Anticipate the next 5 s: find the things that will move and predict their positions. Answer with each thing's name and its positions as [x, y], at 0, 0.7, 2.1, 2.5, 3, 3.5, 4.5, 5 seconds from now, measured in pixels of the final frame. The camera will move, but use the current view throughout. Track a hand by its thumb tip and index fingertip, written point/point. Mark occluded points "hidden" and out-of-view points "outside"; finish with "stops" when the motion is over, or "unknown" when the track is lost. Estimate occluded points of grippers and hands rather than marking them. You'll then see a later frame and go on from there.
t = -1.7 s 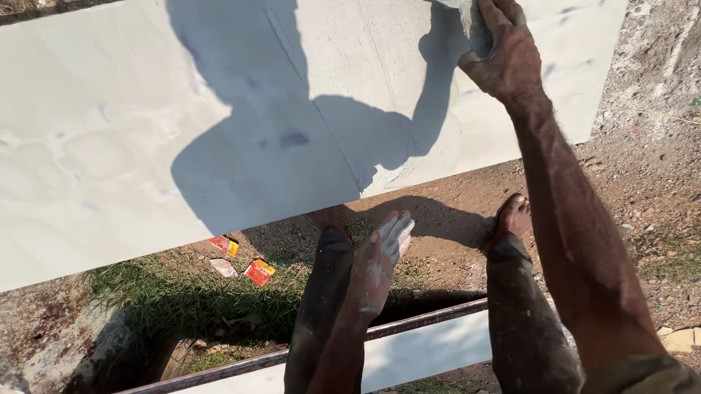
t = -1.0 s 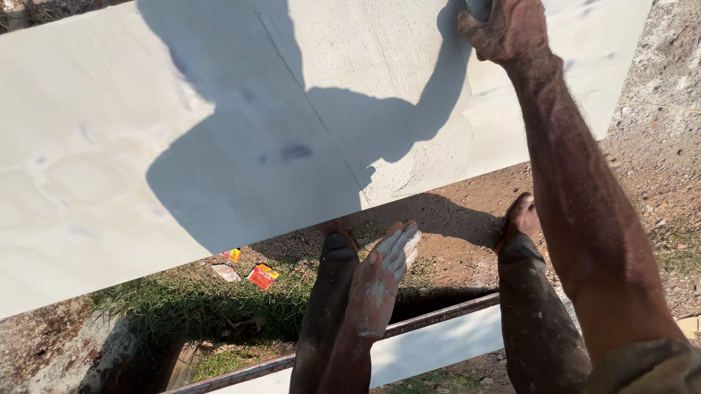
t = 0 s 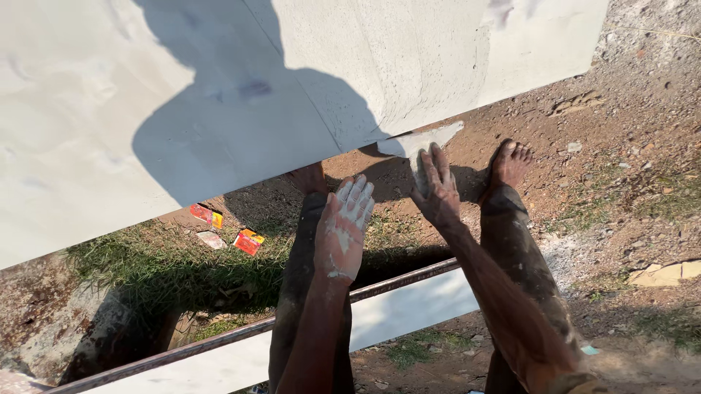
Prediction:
wide T-shaped metal putty knife: [421, 150] [412, 224] outside [367, 151] [517, 208] [554, 223] outside outside
left hand: [329, 200]/[350, 182] [308, 186]/[353, 152] [280, 183]/[323, 156] [264, 204]/[305, 174] [366, 170]/[427, 156] [410, 179]/[509, 102] [407, 176]/[435, 152] [423, 190]/[442, 169]
right hand: [403, 176]/[421, 135] [427, 269]/[414, 226] outside [371, 190]/[374, 146] [574, 277]/[499, 229] [577, 285]/[574, 229] [633, 45]/outside unknown

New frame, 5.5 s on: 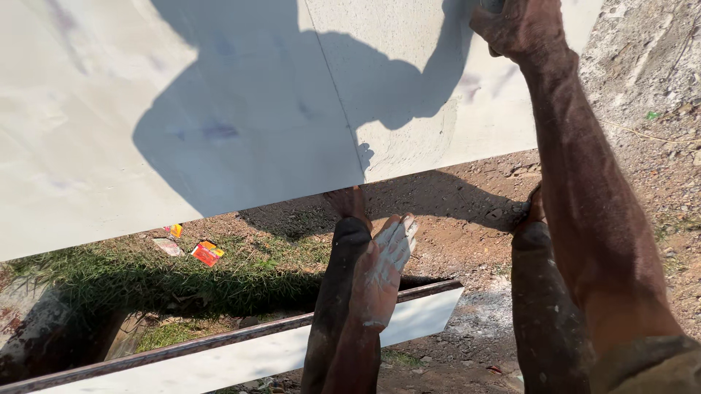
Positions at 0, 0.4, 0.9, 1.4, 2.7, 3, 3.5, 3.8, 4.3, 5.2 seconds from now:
wide T-shaped metal putty knife: [491, 4] [477, 112] [429, 194] [416, 280] outside [365, 9] [405, 213] [472, 244] [519, 284] [585, 115]
left hand: [370, 246]/[393, 222] [367, 255]/[388, 225] [340, 239]/[354, 217] [363, 231]/[397, 201] [334, 219]/[367, 191] [329, 223]/[362, 197] [309, 238]/[334, 209] [360, 218]/[387, 195] [437, 220]/[496, 182] [400, 230]/[429, 210]
right hand: [465, 24]/outside [456, 146]/[480, 101] [419, 223]/[432, 181] [431, 327]/[423, 290] outside [338, 21]/outside [408, 242]/[412, 203] [494, 288]/[468, 234] [542, 344]/[540, 289] [604, 178]/[582, 117]

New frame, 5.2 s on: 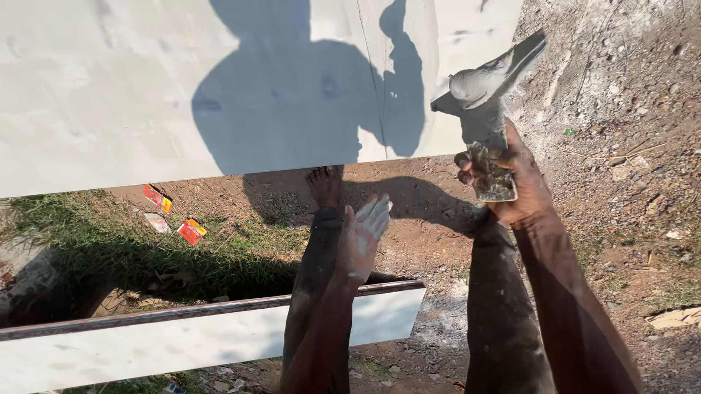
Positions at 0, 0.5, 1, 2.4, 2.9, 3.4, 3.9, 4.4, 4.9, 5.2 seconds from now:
wide T-shaped metal putty knife: [483, 115] hidden hidden [392, 248] [411, 17] [399, 20] [388, 22] [397, 134] [455, 226] [501, 232]
left hand: [351, 208]/[381, 198] [351, 219]/[375, 209] [344, 217]/[370, 206] [344, 206]/[383, 189] [330, 185]/[364, 173] [322, 184]/[356, 173] [317, 187]/[352, 175] [296, 192]/[336, 178] [363, 181]/[391, 175] [408, 180]/[454, 175]

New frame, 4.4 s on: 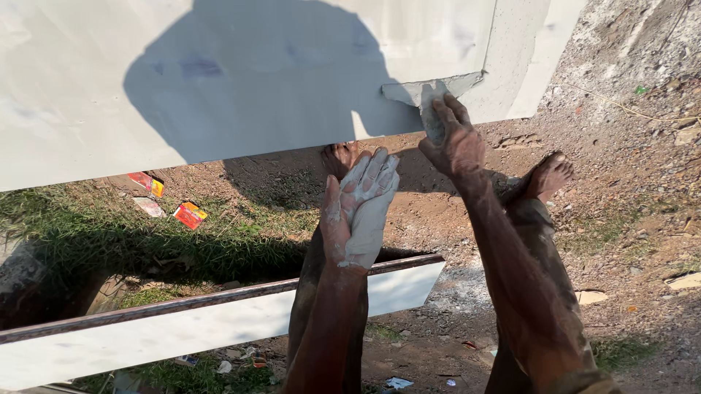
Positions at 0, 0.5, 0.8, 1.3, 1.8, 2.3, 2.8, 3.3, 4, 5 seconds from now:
wide T-shaped metal putty knife: [434, 97] [522, 213] [601, 227] [559, 218] [554, 214] outside [547, 7] outside outside outside
left hand: [327, 178]/[369, 155] [402, 159]/[430, 148] [464, 159]/[528, 152] [450, 165]/[534, 115] [428, 72]/[511, 57] [392, 192]/[420, 184] [393, 186]/[420, 176] [397, 184]/[423, 176] [391, 183]/[418, 173] [395, 176]/[422, 171]
right hand: [419, 143]/[437, 88] [548, 257]/[511, 210] [578, 288]/[589, 222] [563, 280]/[568, 222] [598, 259]/[595, 191] outside [520, 46]/outside [526, 20]/outside outside outside

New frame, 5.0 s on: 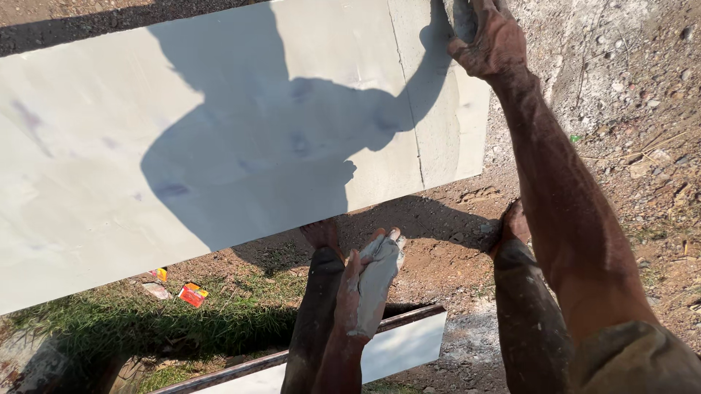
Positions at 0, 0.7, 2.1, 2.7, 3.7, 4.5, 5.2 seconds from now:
wide T-shaped metal putty knife: [461, 15] [450, 119] [448, 97] [449, 178] [388, 302] [509, 221] [292, 37]
left hand: [351, 253]/[381, 241] [347, 261]/[376, 240] [369, 262]/[386, 240] [373, 273]/[387, 248] [341, 249]/[382, 224] [332, 234]/[389, 213] [331, 236]/[372, 215]
right hand: [446, 38]/outside [432, 145]/[459, 109] [445, 142]/[459, 91] [436, 204]/[453, 164] [406, 357]/[401, 310] [496, 250]/[499, 217] [341, 77]/[306, 32]

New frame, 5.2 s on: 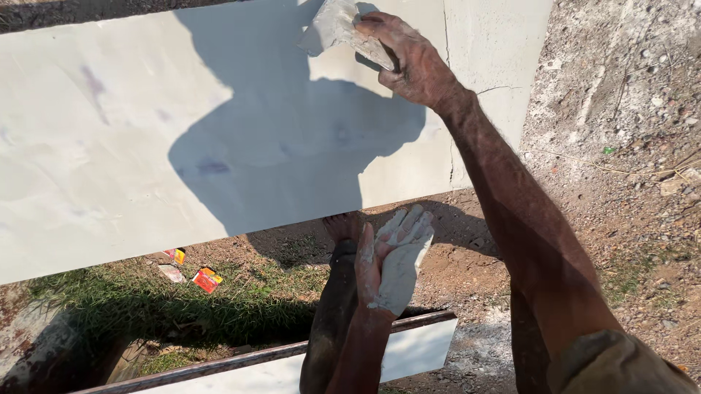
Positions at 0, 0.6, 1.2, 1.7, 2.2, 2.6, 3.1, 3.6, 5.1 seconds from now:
wide T-shaped metal putty knife: [345, 30] [460, 15] [447, 34] [444, 146] [521, 273] [454, 285] [537, 244] [554, 177] [478, 142]
left hand: [364, 227]/[403, 211] [364, 225]/[403, 212] [356, 228]/[396, 213] [335, 232]/[378, 216] [395, 228]/[423, 215] [400, 213]/[442, 203] [343, 220]/[389, 194] [384, 211]/[440, 200] [351, 223]/[392, 217]
right hand: [386, 72]/[361, 25] [456, 61]/outside [430, 49]/outside [435, 184]/[448, 142] [549, 319]/[511, 288] [481, 338]/[478, 288] [538, 294]/[518, 266] [547, 203]/[547, 170] [472, 178]/[483, 134]

